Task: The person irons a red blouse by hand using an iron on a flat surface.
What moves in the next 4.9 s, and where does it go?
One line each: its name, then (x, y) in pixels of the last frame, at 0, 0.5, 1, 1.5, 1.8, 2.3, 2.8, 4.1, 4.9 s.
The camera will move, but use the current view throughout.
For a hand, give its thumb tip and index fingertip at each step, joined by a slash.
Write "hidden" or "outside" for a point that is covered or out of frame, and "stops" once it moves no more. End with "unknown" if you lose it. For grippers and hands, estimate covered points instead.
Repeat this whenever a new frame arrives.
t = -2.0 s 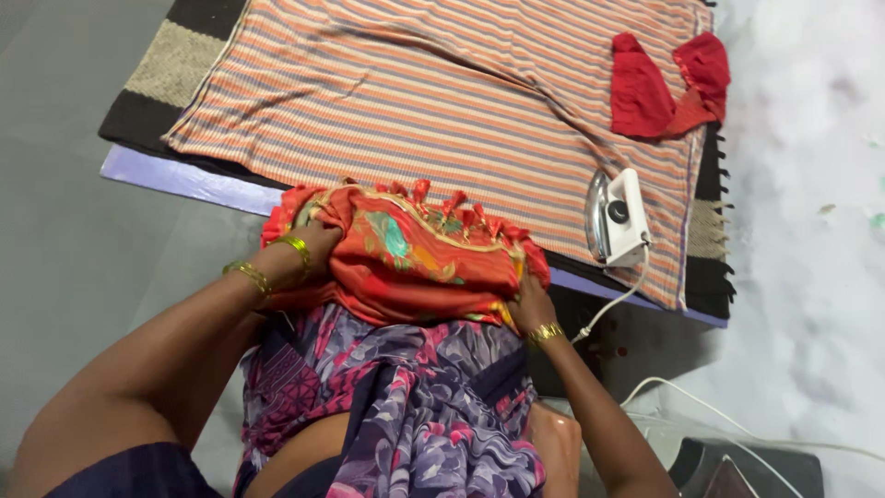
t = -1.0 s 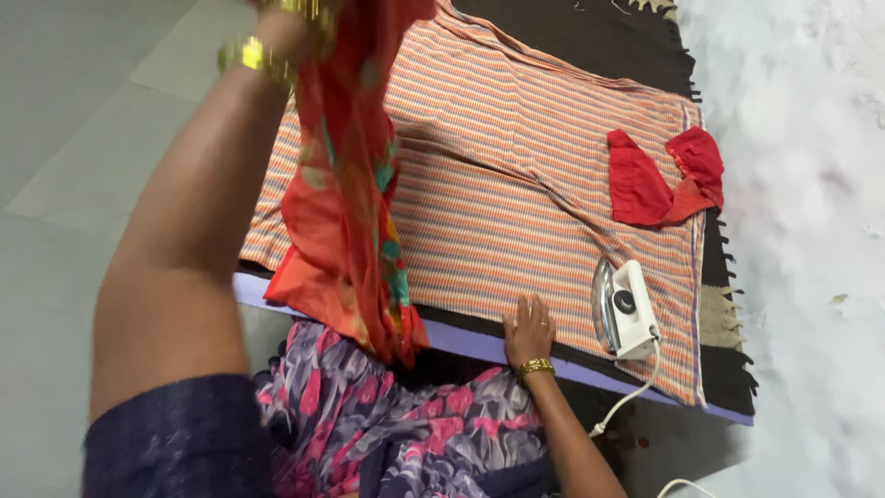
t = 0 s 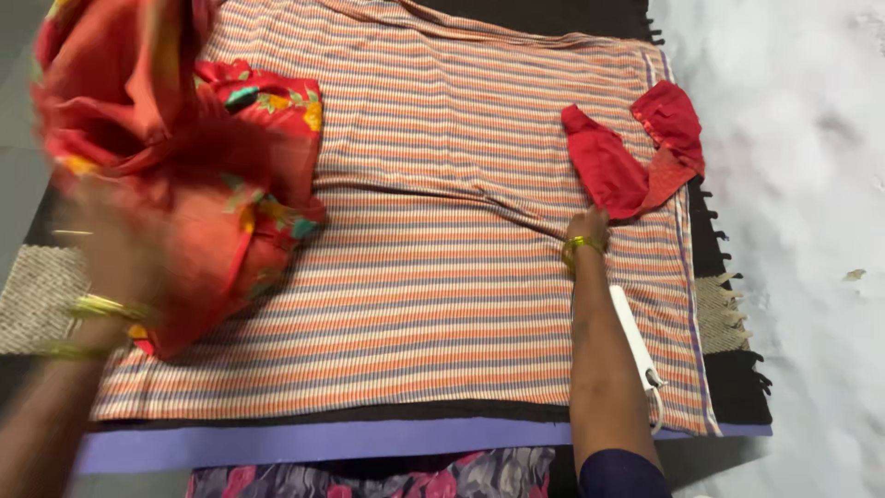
orange floral saree: (187, 173) (135, 253) stops
red blouse: (632, 166) (632, 166) (632, 166) (632, 166) (632, 166) (608, 165) (531, 236) (377, 135) (291, 377)
white electric iron: (629, 336) (629, 336) (629, 336) (575, 358) (621, 360) (645, 367) stops
orange striped cloth: (415, 214) (388, 232) (396, 217) (425, 202) stops
left hand: (156, 214)/(113, 186) (318, 398)/(314, 370) (294, 407)/(304, 396) (291, 400)/(291, 358) (286, 403)/(278, 351) (287, 397)/(278, 347) (289, 393)/(281, 344) (50, 167)/(61, 141) (449, 340)/(446, 323)
right hand: (577, 215)/(591, 207) (495, 406)/(496, 374) (525, 398)/(525, 398) (592, 355)/(608, 342) (640, 343)/(661, 320) (577, 239)/(576, 216) (441, 310)/(440, 301) (727, 162)/(721, 159) (523, 326)/(531, 310)

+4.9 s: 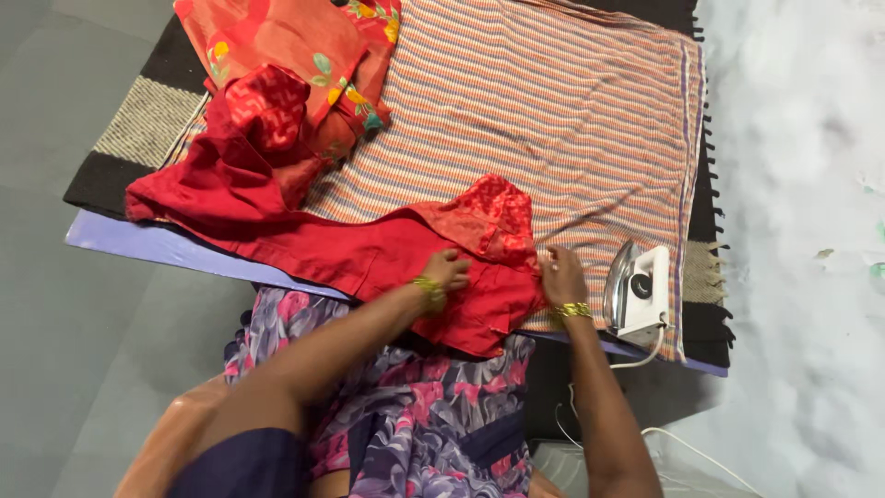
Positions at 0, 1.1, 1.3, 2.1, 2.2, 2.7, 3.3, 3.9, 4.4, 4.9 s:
red blouse: (339, 252) (349, 237) (338, 268) (313, 263) (317, 265) (319, 270) (310, 269) stops
white electric iron: (639, 290) (639, 290) (639, 290) (639, 290) (639, 290) (589, 263) (502, 221) (503, 212) (513, 260) (508, 227)
left hand: (473, 259)/(471, 247) (453, 229)/(437, 225) (466, 236)/(449, 226) (467, 221)/(465, 195) (496, 274)/(496, 252) (479, 235)/(482, 218) (449, 192)/(439, 190) (466, 203)/(447, 196) (454, 205)/(447, 197) (445, 203)/(441, 191)
right hand: (541, 257)/(550, 246) (597, 257)/(589, 267) (651, 324)/(631, 319) (617, 256)/(659, 243) (655, 263)/(705, 249) (605, 261)/(615, 254) (514, 209)/(537, 190) (519, 204)/(537, 198) (528, 247)/(541, 241) (522, 206)/(544, 201)

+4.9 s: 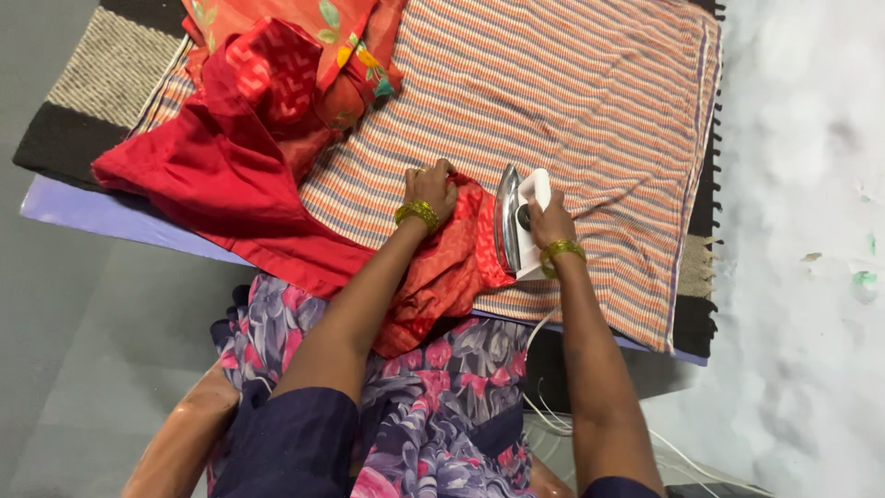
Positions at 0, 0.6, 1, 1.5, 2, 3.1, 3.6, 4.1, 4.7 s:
red blouse: (311, 252) (312, 255) (306, 254) (304, 258) (307, 255) (306, 237) (318, 204) (330, 213) (328, 217)
white electric iron: (523, 223) (485, 203) (507, 264) (523, 261) (522, 225) (579, 272) (594, 280) (577, 285) (525, 243)
left hand: (453, 186)/(449, 172) (456, 186)/(449, 163) (457, 188)/(449, 172) (456, 188)/(450, 173) (456, 184)/(449, 170) (466, 187)/(451, 173) (544, 105)/(543, 96) (494, 296)/(505, 285) (484, 303)/(494, 291)
right hand: (533, 197)/(554, 194) (496, 185)/(518, 176) (520, 250)/(540, 245) (535, 248)/(550, 246) (531, 203)/(549, 202) (588, 255)/(605, 253) (591, 253)/(607, 254) (574, 274)/(584, 263) (530, 217)/(543, 208)

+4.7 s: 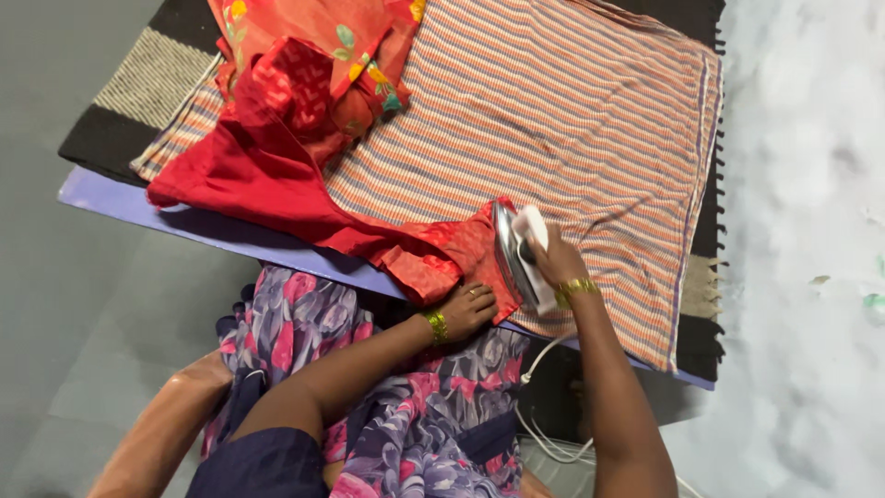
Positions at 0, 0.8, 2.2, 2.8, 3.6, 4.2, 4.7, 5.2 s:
red blouse: (339, 230) (338, 227) (329, 225) (353, 210) (562, 306) (411, 184) (409, 109) (326, 205)
white electric iron: (523, 256) (533, 260) (571, 289) (576, 285) (590, 301) stops
left hand: (485, 319)/(495, 309) (487, 319)/(495, 307) (455, 229)/(462, 224) (541, 119)/(542, 31) (687, 207)/(754, 162) (581, 40)/outside outside (356, 158)/(357, 150)
right hand: (532, 237)/(545, 229) (537, 236)/(554, 241) (585, 268)/(606, 269) (592, 263)/(612, 265) (416, 300)/(446, 251) (405, 241)/(434, 203) (552, 258)/(559, 232) (517, 250)/(525, 239)

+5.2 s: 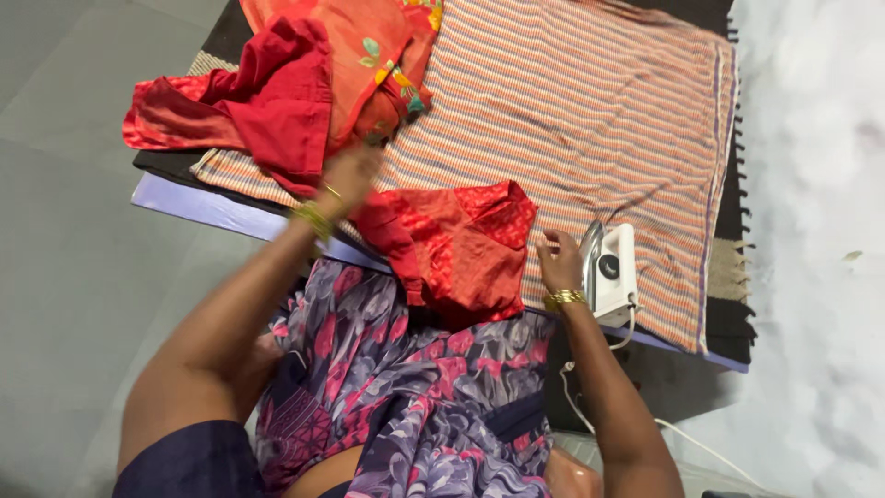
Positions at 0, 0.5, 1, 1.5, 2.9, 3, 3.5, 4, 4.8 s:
red blouse: (353, 208) (328, 190) (334, 196) (341, 210) (349, 229) (359, 231) (353, 239) (334, 235) (332, 230)
white electric iron: (608, 273) (608, 273) (608, 273) (608, 273) (608, 273) (608, 273) (608, 273) (608, 273) (575, 241)
left hand: (378, 162)/(379, 156) (407, 219)/(403, 164) (402, 211)/(401, 166) (401, 269)/(404, 249) (470, 230)/(474, 248) (494, 252)/(482, 252) (507, 197)/(489, 145) (473, 203)/(468, 146) (466, 209)/(453, 162)
right hand: (535, 240)/(542, 230) (517, 212)/(515, 208) (514, 215)/(517, 208) (529, 277)/(533, 260) (589, 300)/(578, 288) (614, 298)/(602, 289) (585, 284)/(610, 216) (528, 237)/(543, 208) (589, 230)/(592, 231)

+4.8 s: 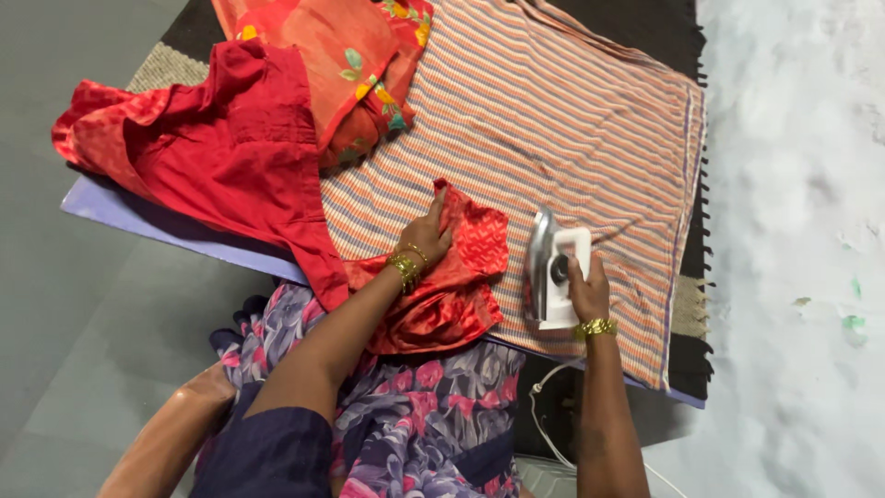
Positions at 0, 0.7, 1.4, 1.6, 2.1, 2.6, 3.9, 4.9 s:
red blouse: (311, 249) (310, 250) (315, 248) (312, 253) (310, 251) (312, 239) (310, 204) (309, 203)
white electric iron: (557, 274) (488, 246) (490, 237) (496, 273) (513, 249) (591, 326) (500, 262) (520, 295)
left hand: (450, 233)/(439, 185) (439, 218)/(421, 179) (439, 215)/(416, 178) (451, 199)/(401, 162) (440, 209)/(424, 170) (455, 204)/(443, 200) (461, 342)/(476, 335) (460, 340)/(474, 335)
right hand: (571, 261)/(575, 262) (496, 226)/(508, 230) (494, 207)/(512, 207) (505, 251)/(521, 252) (518, 223)/(531, 226) (599, 300)/(616, 308) (504, 237)/(523, 241) (529, 269)/(547, 270)

